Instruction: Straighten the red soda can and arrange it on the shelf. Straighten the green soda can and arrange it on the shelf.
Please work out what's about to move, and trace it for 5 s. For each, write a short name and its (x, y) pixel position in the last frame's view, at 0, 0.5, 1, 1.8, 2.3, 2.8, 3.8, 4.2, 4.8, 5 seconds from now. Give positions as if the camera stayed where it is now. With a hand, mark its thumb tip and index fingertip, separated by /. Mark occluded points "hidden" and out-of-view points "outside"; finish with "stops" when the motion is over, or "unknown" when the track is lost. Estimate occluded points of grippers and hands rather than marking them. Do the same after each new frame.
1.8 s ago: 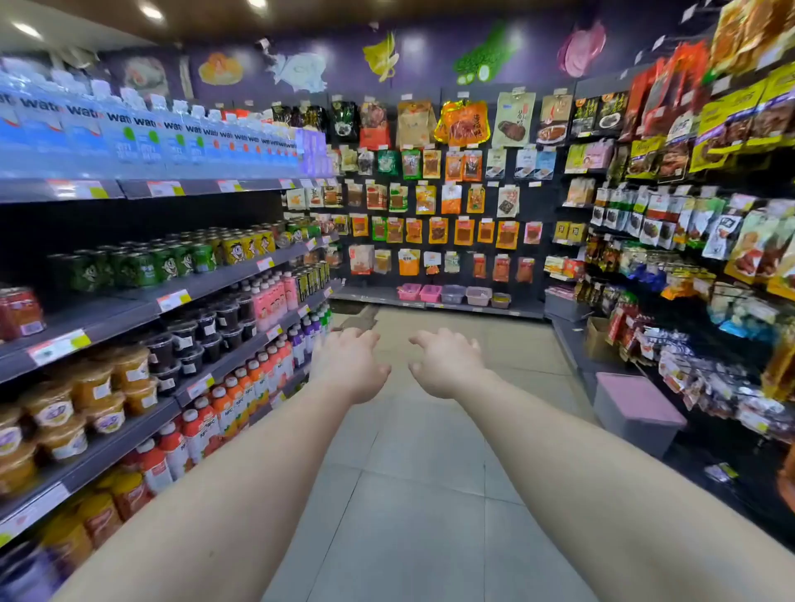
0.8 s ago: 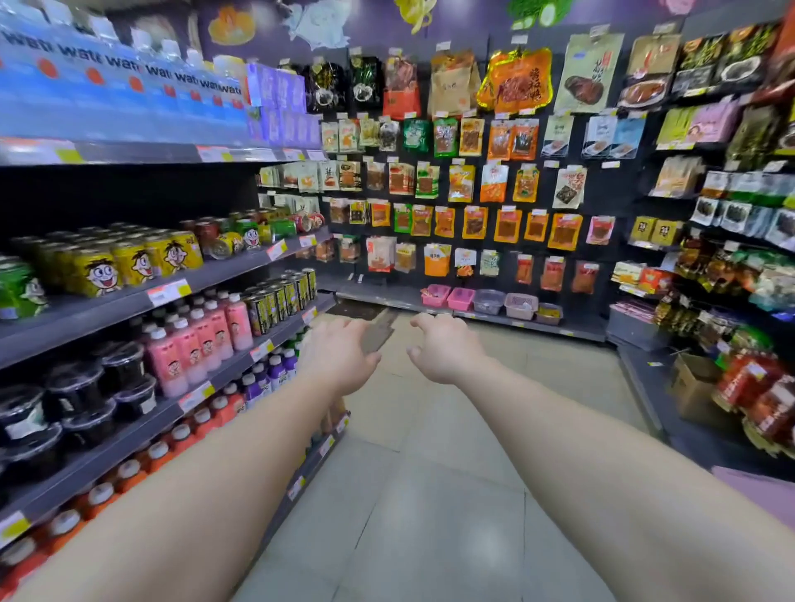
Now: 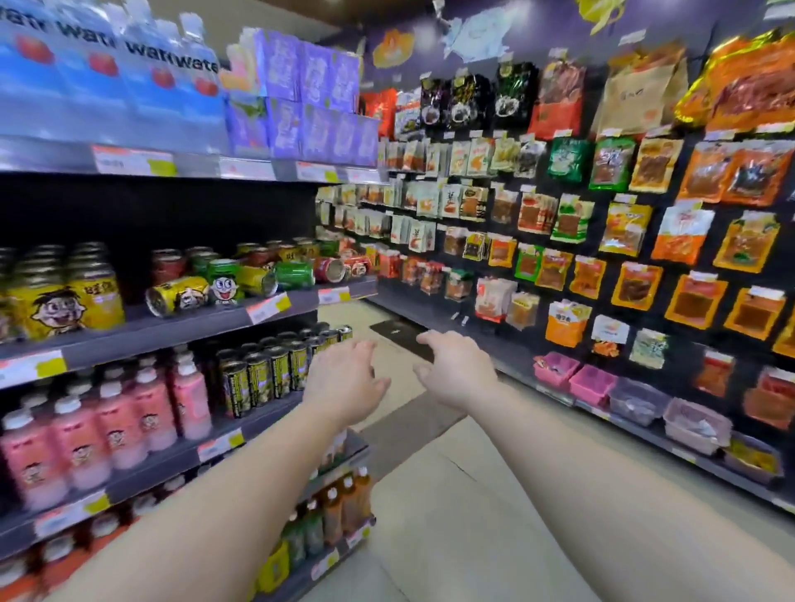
red cartoon-face can: (328, 269) (328, 269) (336, 265) (329, 268) (327, 271) (329, 268) (343, 261) stops
left hand: (390, 374)/(373, 337) (373, 293)/(357, 272) (352, 266)/(337, 246) (348, 278)/(331, 248) (342, 282)/(328, 249) (345, 279)/(331, 245) (358, 259)/(325, 242) (312, 260)/(288, 248) (273, 290)/(260, 277) (269, 274)/(260, 278)
right hand: (416, 359)/(416, 333) (389, 284)/(388, 271) (364, 264)/(357, 244) (362, 256)/(359, 246) (363, 254)/(360, 255) (353, 262)/(344, 255) (354, 242)/(347, 233) (341, 240)/(336, 232) (300, 283)/(311, 272) (299, 274)/(308, 263)

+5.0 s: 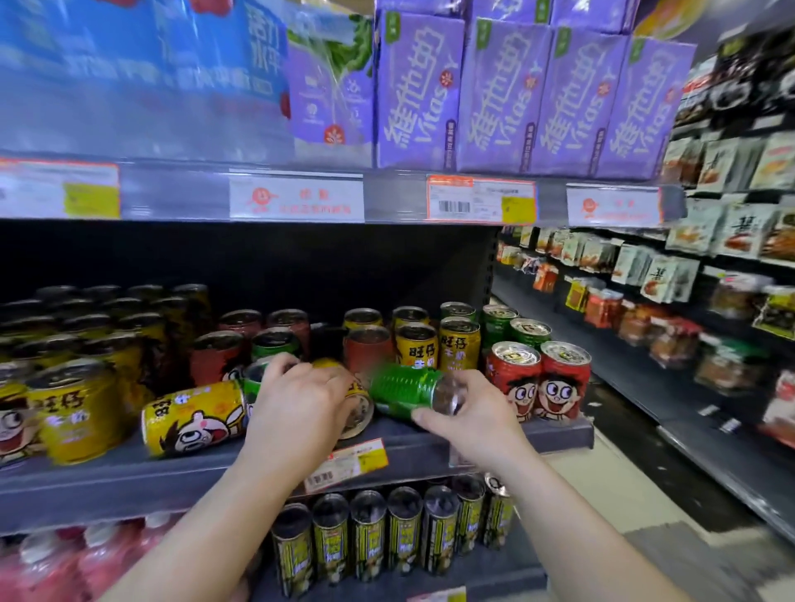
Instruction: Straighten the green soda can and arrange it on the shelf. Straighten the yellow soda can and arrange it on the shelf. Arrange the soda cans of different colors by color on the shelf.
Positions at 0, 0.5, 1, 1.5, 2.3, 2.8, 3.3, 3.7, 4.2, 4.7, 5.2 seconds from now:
green cartoon-face can: (416, 392) (416, 392) (418, 391) (417, 391) (417, 391) (417, 391) (417, 391) (417, 390) (460, 372) (546, 396) (593, 400)
yellow cartoon-face can: (347, 400) (349, 391) (347, 394) (354, 384) stops
yellow cartoon-face can: (194, 418) (194, 418) (194, 418) (218, 412) (192, 403) (203, 405) (232, 414) (311, 420) (381, 407) (438, 378) (432, 382)
left hand: (353, 399)/(339, 400) (344, 361)/(332, 388) (334, 345)/(334, 349) (237, 380)/(214, 349) (189, 409)/(146, 358) (228, 418)/(197, 376) (253, 434)/(234, 377) (337, 442)/(309, 385) (413, 425)/(381, 381) (463, 390)/(403, 334) (554, 395)/(488, 335)
right hand: (412, 409)/(444, 376) (400, 389)/(436, 343) (400, 384)/(439, 332) (298, 419)/(320, 366) (224, 435)/(249, 381) (279, 432)/(295, 383) (306, 433)/(322, 379) (396, 402)/(431, 381) (428, 394)/(462, 365) (521, 422)/(547, 377) (571, 424)/(597, 383)

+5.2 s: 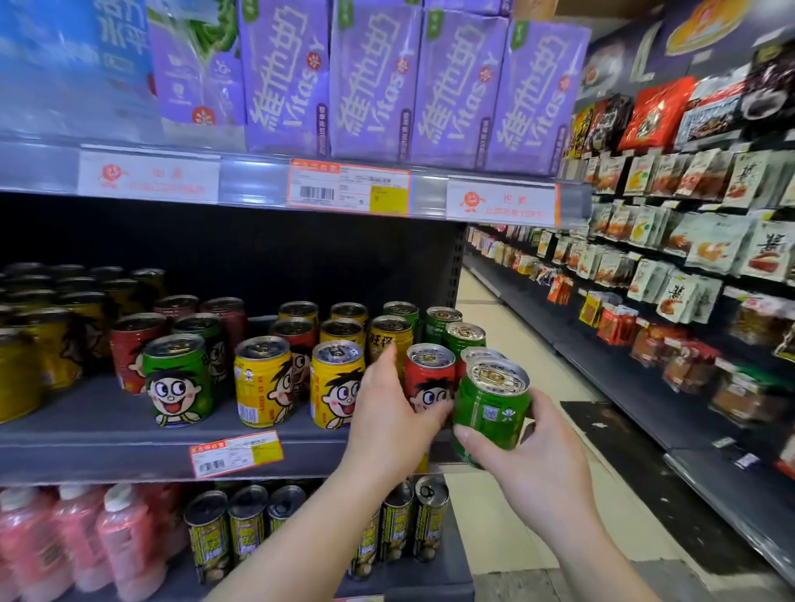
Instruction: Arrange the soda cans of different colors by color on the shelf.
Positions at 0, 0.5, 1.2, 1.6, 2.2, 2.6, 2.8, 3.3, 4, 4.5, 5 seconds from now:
red cartoon-face can: (481, 359) (481, 359) (481, 359) (481, 359) (481, 359) (481, 359) (481, 359) (463, 359) (186, 392) (168, 377) (164, 372)
red cartoon-face can: (430, 379) (394, 378) (284, 416) (119, 388) (103, 382) (98, 368) stops
green cartoon-face can: (491, 410) (494, 406) (401, 379) stops
green cartoon-face can: (176, 379) (176, 379) (176, 379) (176, 379) (176, 379) (176, 379) (176, 379) (180, 369) (73, 401) (9, 449) (198, 426)
left hand: (453, 401)/(398, 334) (429, 394)/(387, 342) (305, 444)/(278, 378) (135, 405)/(99, 344) (118, 376)/(39, 324) (238, 394)/(197, 358) (339, 401)/(302, 364) (216, 374)/(149, 354) (105, 394)/(68, 359) (50, 455)/outside (222, 450)/(185, 386)
right hand: (457, 433)/(496, 392) (462, 428)/(500, 387) (369, 389)/(411, 371) (291, 384)/(320, 344) (273, 401)/(294, 371) (430, 395)/(451, 380) (470, 391)/(531, 368) (425, 373)/(456, 362) (136, 419)/(182, 383) (119, 388)/(179, 369) (149, 488)/(201, 406)

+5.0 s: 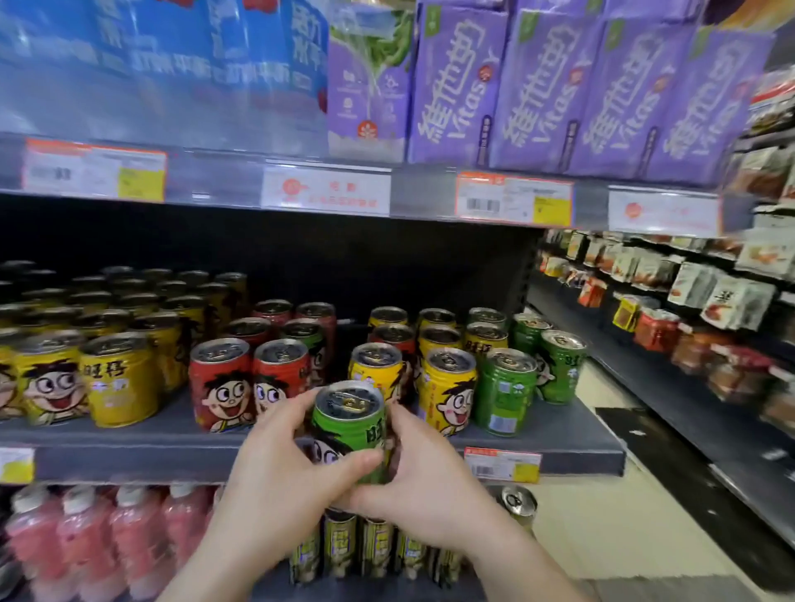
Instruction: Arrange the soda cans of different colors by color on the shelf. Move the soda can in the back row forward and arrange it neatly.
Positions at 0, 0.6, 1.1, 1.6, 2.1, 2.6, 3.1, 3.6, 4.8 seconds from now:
green cartoon-face can: (349, 433) (600, 393) (578, 385) stops
red cartoon-face can: (394, 343) (394, 343) (394, 343) (394, 343) (392, 336) (391, 336) (346, 361) (351, 343) (351, 343)
green cartoon-face can: (303, 339) (303, 339) (303, 339) (303, 339) (303, 339) (303, 339) (303, 339) (313, 302) (547, 318)
left hand: (382, 459)/(351, 395) (577, 440)/(547, 382) (472, 421)/(436, 377) (342, 408)/(324, 357) (305, 388)/(286, 338) (306, 383)/(270, 351) (302, 390)/(268, 354) (302, 395)/(267, 358) (529, 377)/(485, 326)
right hand: (325, 495)/(346, 414) (577, 413)/(591, 387) (525, 409)/(538, 376) (387, 333)/(400, 313) (393, 338)/(384, 307) (406, 359)/(375, 328) (322, 338)/(319, 308) (324, 317)/(316, 267) (550, 332)/(545, 282)

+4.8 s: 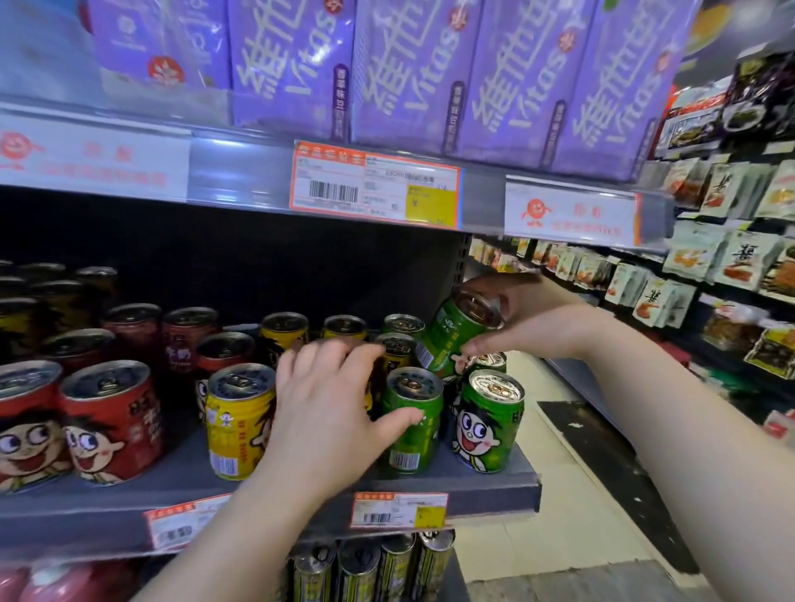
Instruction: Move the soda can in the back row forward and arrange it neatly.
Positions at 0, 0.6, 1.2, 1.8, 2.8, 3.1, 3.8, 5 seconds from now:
green cartoon-face can: (411, 418) (395, 426) (385, 429) (380, 434) stops
red cartoon-face can: (222, 362) (222, 362) (222, 362) (222, 362) (213, 378) (173, 361) (154, 353) (154, 353)
green cartoon-face can: (457, 333) (453, 343) (429, 412) (414, 407) stops
yellow cartoon-face can: (339, 356) (339, 356) (339, 356) (339, 356) hidden hidden hidden (284, 352)
left hand: (425, 410)/(383, 343) (410, 437)/(398, 371) (383, 457)/(371, 381) (262, 468)/(248, 384) (98, 449)/(34, 364) (98, 453)/(40, 368) (95, 456)/(4, 341) (247, 469)/(228, 392)
right hand: (455, 351)/(459, 289) (454, 352)/(457, 284) (422, 416)/(419, 352) (330, 346)/(342, 325) (179, 362)/(236, 346) (129, 357)/(189, 341) (210, 319)/(204, 310) (258, 349)/(312, 355)

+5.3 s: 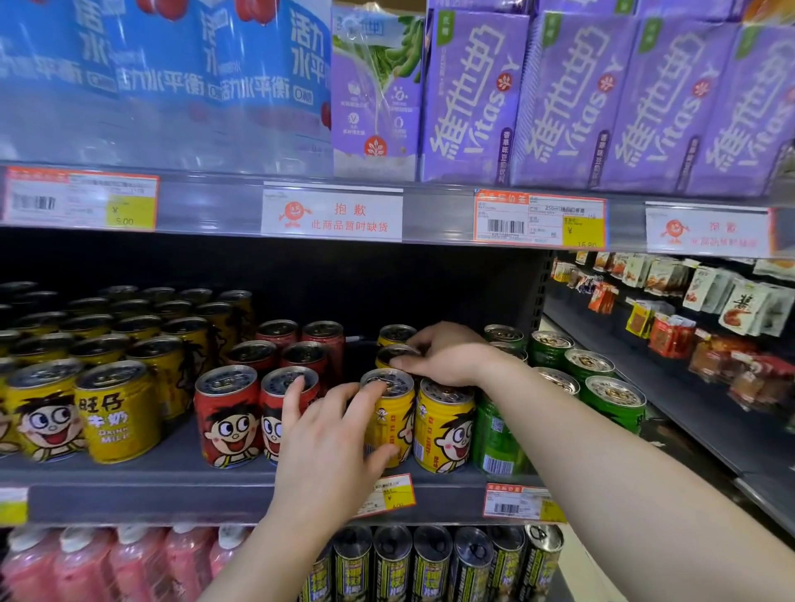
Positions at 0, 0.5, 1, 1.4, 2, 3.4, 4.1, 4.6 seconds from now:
green cartoon-face can: (499, 441) (499, 441) (499, 441) (499, 441) (499, 441) (546, 418) (548, 422) (547, 424)
green cartoon-face can: (614, 402) (614, 402) (614, 402) (614, 402) (614, 402) (617, 423) (604, 422) (591, 422)
yellow cartoon-face can: hidden (501, 360) (498, 359) (454, 360) (457, 369) stops
left hand: (395, 457)/(377, 390) (458, 462)/(426, 391) (456, 448)/(428, 389) (467, 442)/(436, 390) (524, 435)/(461, 385) (587, 448)/(520, 391) (577, 448)/(534, 386) (589, 444)/(518, 379)
right hand: (389, 357)/(406, 345) (500, 373)/(493, 330) (491, 373)/(499, 343) (457, 369)/(455, 338) (586, 376)/(578, 349) (597, 465)/(608, 416) (594, 459)/(604, 420) (619, 402)/(614, 381)

